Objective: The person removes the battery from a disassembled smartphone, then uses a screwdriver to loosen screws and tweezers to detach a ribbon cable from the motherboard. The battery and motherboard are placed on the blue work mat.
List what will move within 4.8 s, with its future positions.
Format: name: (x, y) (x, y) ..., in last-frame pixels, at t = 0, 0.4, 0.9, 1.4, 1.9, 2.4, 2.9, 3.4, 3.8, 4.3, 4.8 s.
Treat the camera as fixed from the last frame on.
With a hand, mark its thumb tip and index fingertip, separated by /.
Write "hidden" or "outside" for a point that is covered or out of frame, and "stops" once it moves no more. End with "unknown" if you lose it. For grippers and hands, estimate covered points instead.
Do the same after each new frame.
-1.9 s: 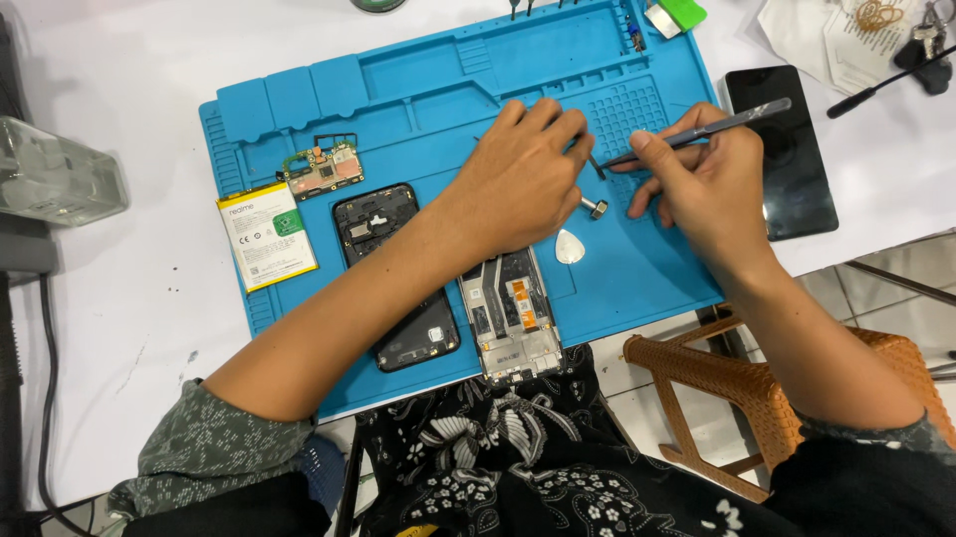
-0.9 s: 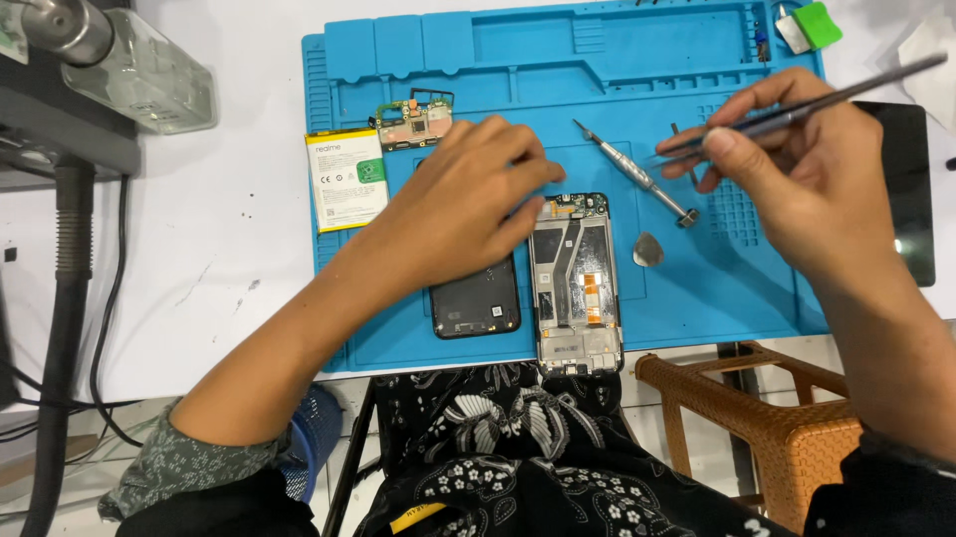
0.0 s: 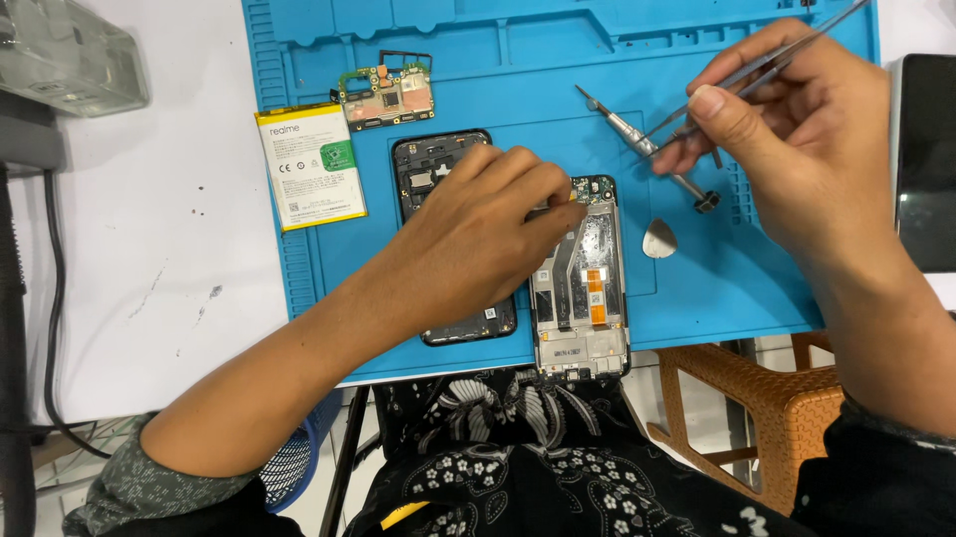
metal tweezers: (759, 72) (769, 97) (614, 213) (584, 224) (579, 223) (594, 227) (614, 252) (607, 254) (581, 250) (582, 267) (596, 287)
left hand: (549, 209)/(569, 217) (545, 218)/(569, 218) (559, 273)/(556, 184) (543, 302)/(556, 181) stops
right hand: (692, 91)/(706, 90) (673, 109)/(691, 105) (623, 219)/(588, 189) (605, 208)/(586, 209) (638, 222)/(594, 205) (653, 229)/(604, 213) (654, 241)/(607, 227) (580, 264)/(579, 237) (579, 243)/(570, 230) (634, 259)/(576, 251) (644, 259)/(575, 255)

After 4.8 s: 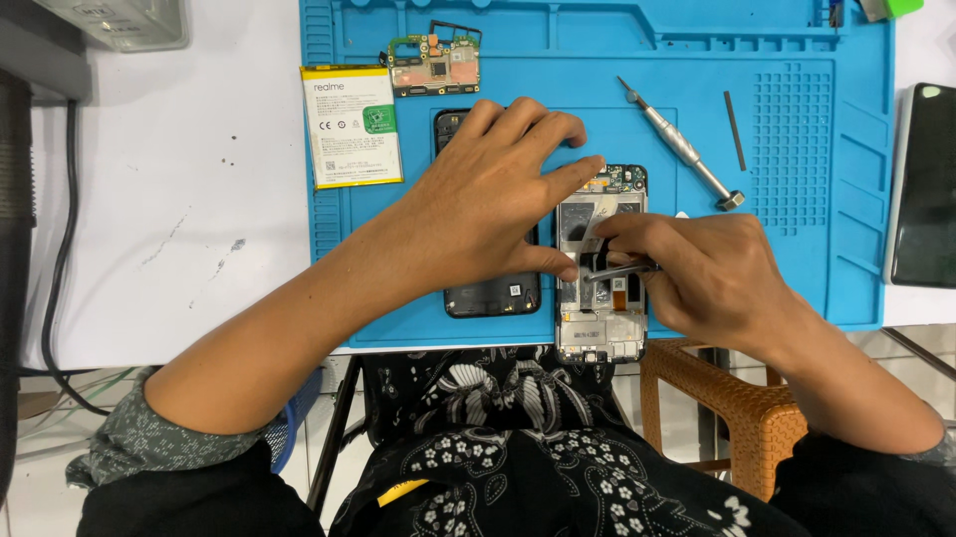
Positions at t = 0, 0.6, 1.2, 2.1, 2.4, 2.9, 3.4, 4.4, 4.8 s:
metal tweezers: (624, 270) (656, 282) (633, 268) (630, 288) (632, 292) (670, 261) (709, 149) (706, 111) (654, 139)
black ribbon cable: (599, 257) (599, 273) (592, 282) (591, 289) (592, 286) (617, 289) (617, 207) (594, 100) (582, 104)
left hand: (570, 280)/(594, 163) (567, 278)/(596, 162) (570, 280)/(594, 165) (566, 277)/(594, 164) (566, 279)/(595, 164) (570, 279)/(593, 163) (621, 243)/(582, 247) (527, 38)/(518, 75) (546, 28)/(525, 64)
right hand: (672, 246)/(608, 236) (660, 250)/(621, 251) (612, 272)/(594, 266) (608, 300)/(599, 290) (619, 305)/(601, 299) (636, 274)/(629, 274) (643, 178)/(658, 167) (652, 166)/(652, 171) (599, 173)/(604, 186)

